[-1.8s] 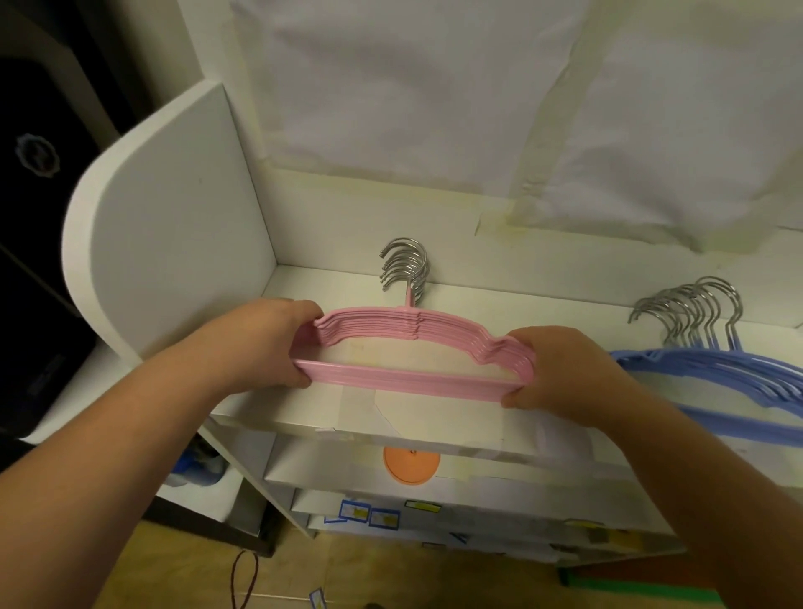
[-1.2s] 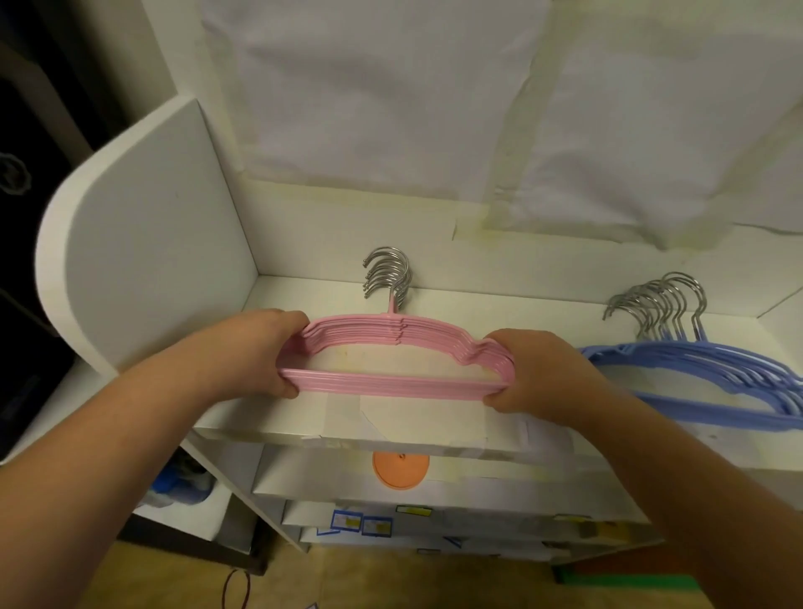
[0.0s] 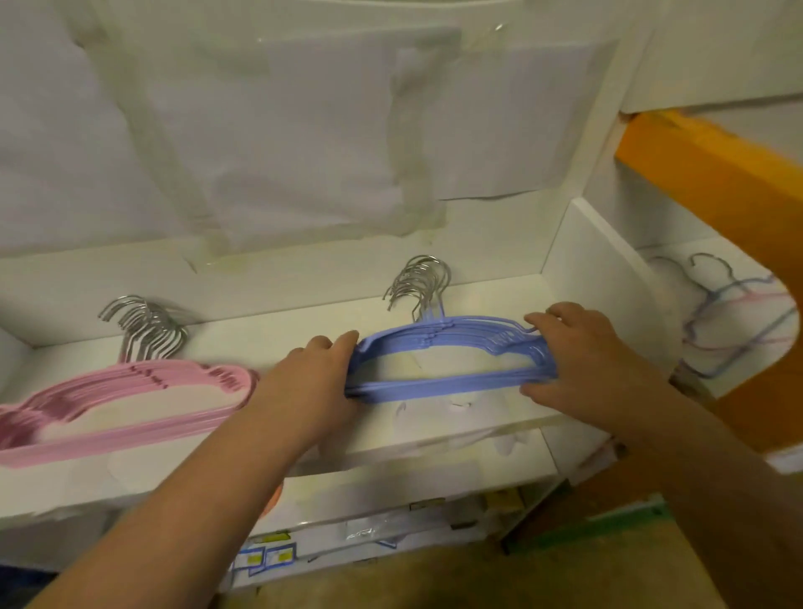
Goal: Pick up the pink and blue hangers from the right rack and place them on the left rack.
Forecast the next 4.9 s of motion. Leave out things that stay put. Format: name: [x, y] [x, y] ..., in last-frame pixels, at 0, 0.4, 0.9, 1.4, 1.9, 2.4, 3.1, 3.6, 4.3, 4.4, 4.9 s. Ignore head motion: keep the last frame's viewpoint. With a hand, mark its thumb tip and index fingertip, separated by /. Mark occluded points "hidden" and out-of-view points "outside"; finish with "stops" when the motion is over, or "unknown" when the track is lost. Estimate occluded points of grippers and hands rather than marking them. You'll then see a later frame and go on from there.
stack of blue hangers: [444, 350] [434, 350] [430, 350] [429, 350] [430, 351] [430, 351] [434, 348] [426, 351] [421, 358] stops
left hand: [356, 393]/[356, 336] [346, 393]/[340, 352] [342, 397]/[337, 365] [350, 404]/[336, 370] [349, 408]/[340, 367] [346, 408]/[343, 360] [356, 413]/[352, 353] [348, 400]/[338, 364] [356, 402]/[348, 355] [356, 399]/[348, 355] [346, 392]/[345, 363]
right hand: [522, 384]/[527, 320] [522, 379]/[522, 338] [513, 384]/[505, 337] [508, 387]/[507, 345] [511, 385]/[504, 342] [512, 385]/[499, 339] [496, 354]/[498, 311] [421, 312]/[430, 317] [417, 321]/[429, 326] [415, 329]/[430, 330] [417, 333]/[429, 332]

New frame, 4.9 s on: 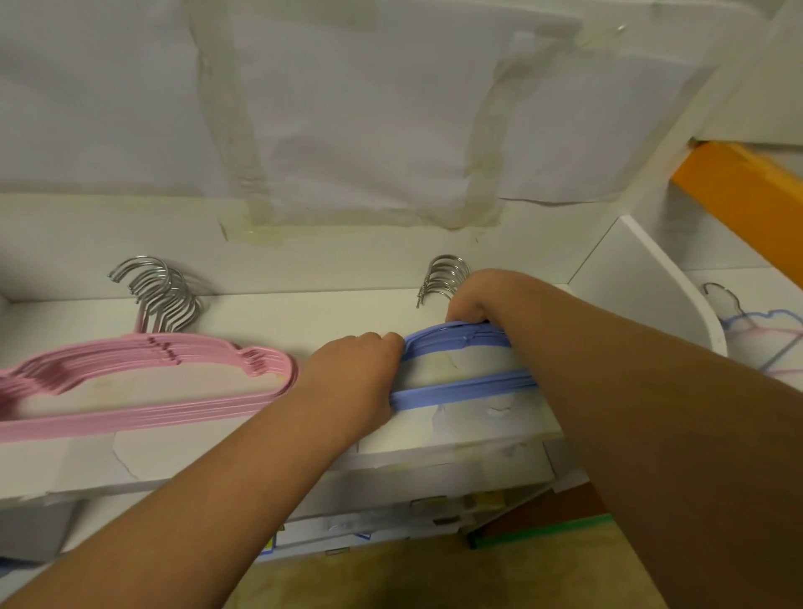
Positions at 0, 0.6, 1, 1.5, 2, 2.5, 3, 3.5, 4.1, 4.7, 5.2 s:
left hand: [386, 387]/[389, 356] [394, 395]/[392, 359] [393, 392]/[392, 361] [400, 399]/[394, 361] [399, 407]/[395, 362] [391, 405]/[383, 336] [395, 405]/[389, 359] [398, 394]/[389, 363] [388, 397]/[384, 360] [390, 401]/[386, 361] [393, 404]/[385, 365]
right hand: [460, 332]/[468, 331] [462, 329]/[473, 330] [462, 337]/[474, 339] [449, 296]/[490, 321] [559, 387]/[549, 346] [568, 395]/[548, 335] [567, 390]/[550, 344] [565, 398]/[552, 353] [560, 394]/[546, 346] [560, 396]/[547, 349] [560, 395]/[550, 357]

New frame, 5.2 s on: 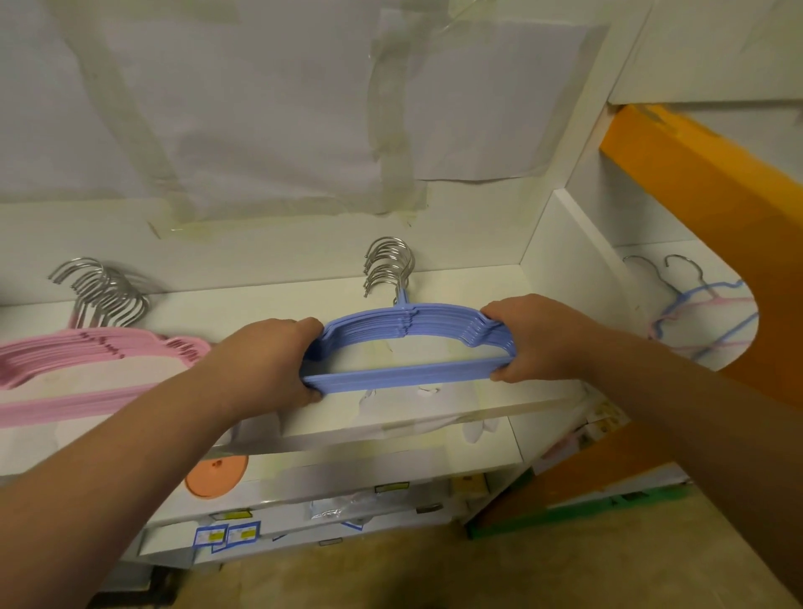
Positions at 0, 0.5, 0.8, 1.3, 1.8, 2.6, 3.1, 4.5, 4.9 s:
pink hanger: [710, 323] [710, 323] [710, 323] [710, 323] [710, 323] [710, 323] [760, 301] outside outside
left hand: [320, 387]/[310, 350] [328, 411]/[325, 315] [357, 360]/[358, 315] [695, 533]/[684, 466] outside outside/[781, 288] outside/[773, 275] outside outside
right hand: [491, 373]/[484, 336] [490, 390]/[482, 317] [539, 392]/[549, 339] outside outside outside outside outside outside

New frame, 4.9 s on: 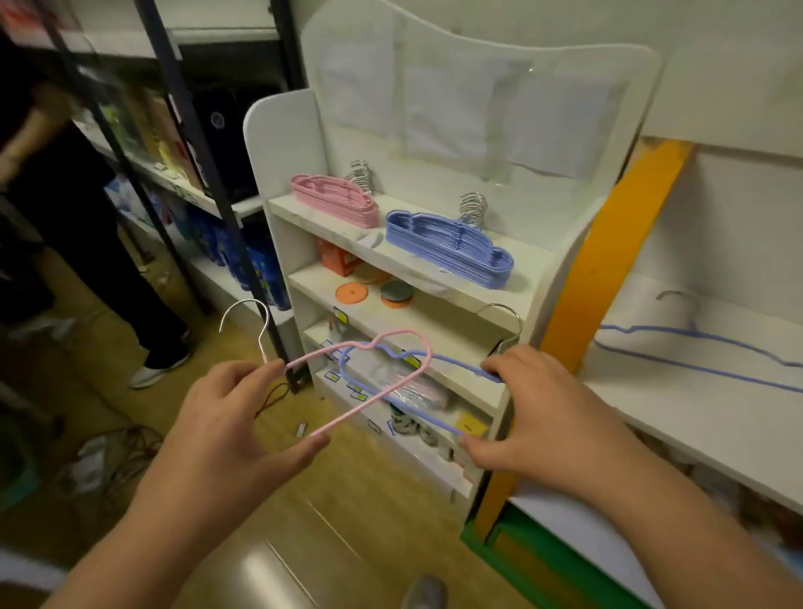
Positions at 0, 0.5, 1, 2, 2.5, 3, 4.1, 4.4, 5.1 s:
pink hanger: [286, 406] [292, 260] [327, 185] [333, 182] [334, 183] [334, 183] hidden hidden hidden
blue hanger: [477, 404] [420, 257] [429, 217] [438, 226] [447, 236] [446, 234] hidden hidden hidden
left hand: [334, 446]/[291, 366] [313, 276]/[297, 233] [327, 197]/[335, 166] [335, 198]/[358, 181] [365, 209]/[378, 200] [355, 222]/[365, 201] [486, 391]/[548, 364] [685, 526]/[749, 479] [751, 385]/[720, 339]
right hand: [459, 445]/[470, 369] [397, 265]/[419, 237] [399, 215]/[427, 199] [413, 227]/[440, 203] [429, 240]/[454, 219] [427, 245]/[452, 211] [578, 508]/[645, 499] outside outside

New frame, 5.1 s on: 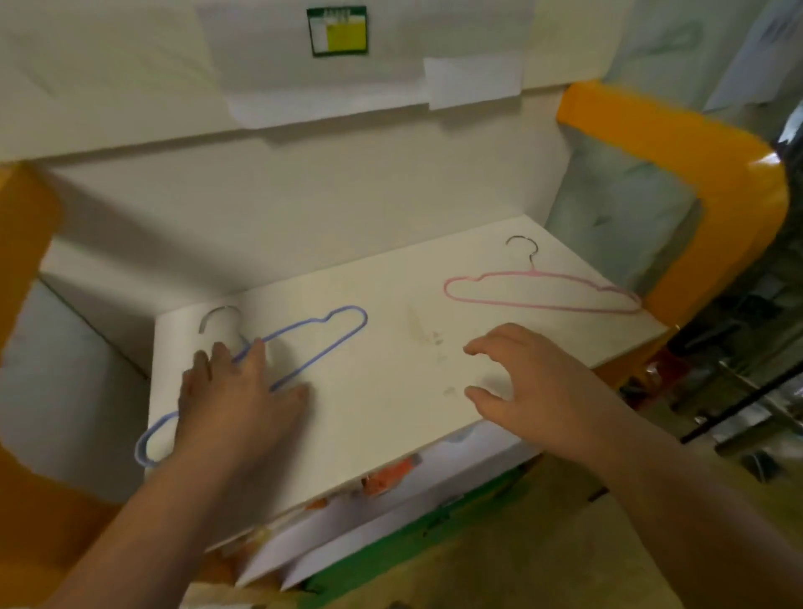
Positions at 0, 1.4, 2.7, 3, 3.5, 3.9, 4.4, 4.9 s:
blue hanger: [257, 374] [468, 330] hidden hidden hidden outside outside outside
pink hanger: [540, 291] [559, 287] outside outside outside outside outside outside
left hand: [299, 382]/[259, 348] [499, 355]/[441, 312] unknown
right hand: [464, 384]/[459, 341] [551, 308]/[535, 285] outside outside outside outside outside outside

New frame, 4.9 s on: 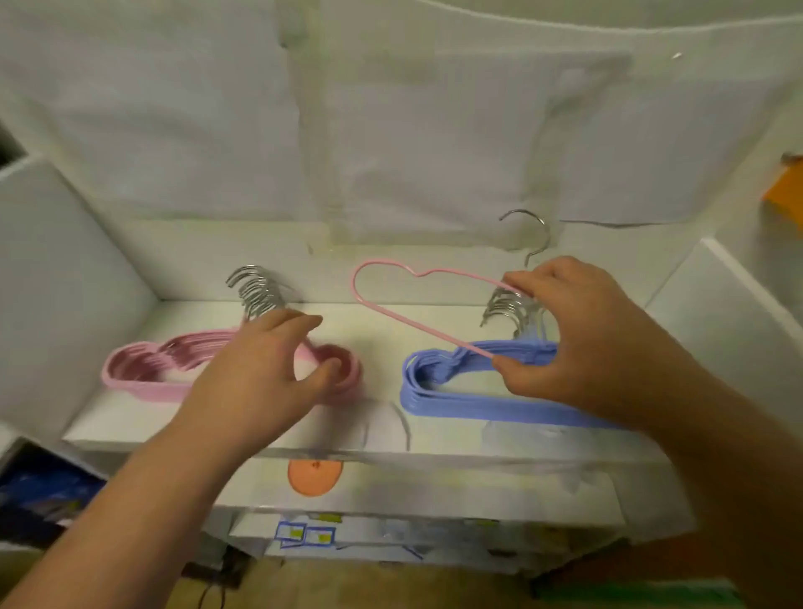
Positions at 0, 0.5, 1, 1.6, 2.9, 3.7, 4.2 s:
stack of pink hangers: [233, 360] [233, 360] [246, 355] [263, 359] [255, 358] [250, 358] [246, 359]
pink hanger: [512, 324] [235, 360] [234, 349] [253, 352] stops
left hand: [337, 362]/[320, 317] [114, 429]/[93, 372] [164, 390]/[157, 323] [169, 395]/[175, 353] [165, 402]/[168, 355] stops
right hand: [498, 359]/[507, 282] [218, 395]/[236, 331] [236, 394]/[246, 315] [314, 395]/[325, 354] [316, 393]/[327, 354] [316, 393]/[325, 356] [316, 402]/[327, 354]

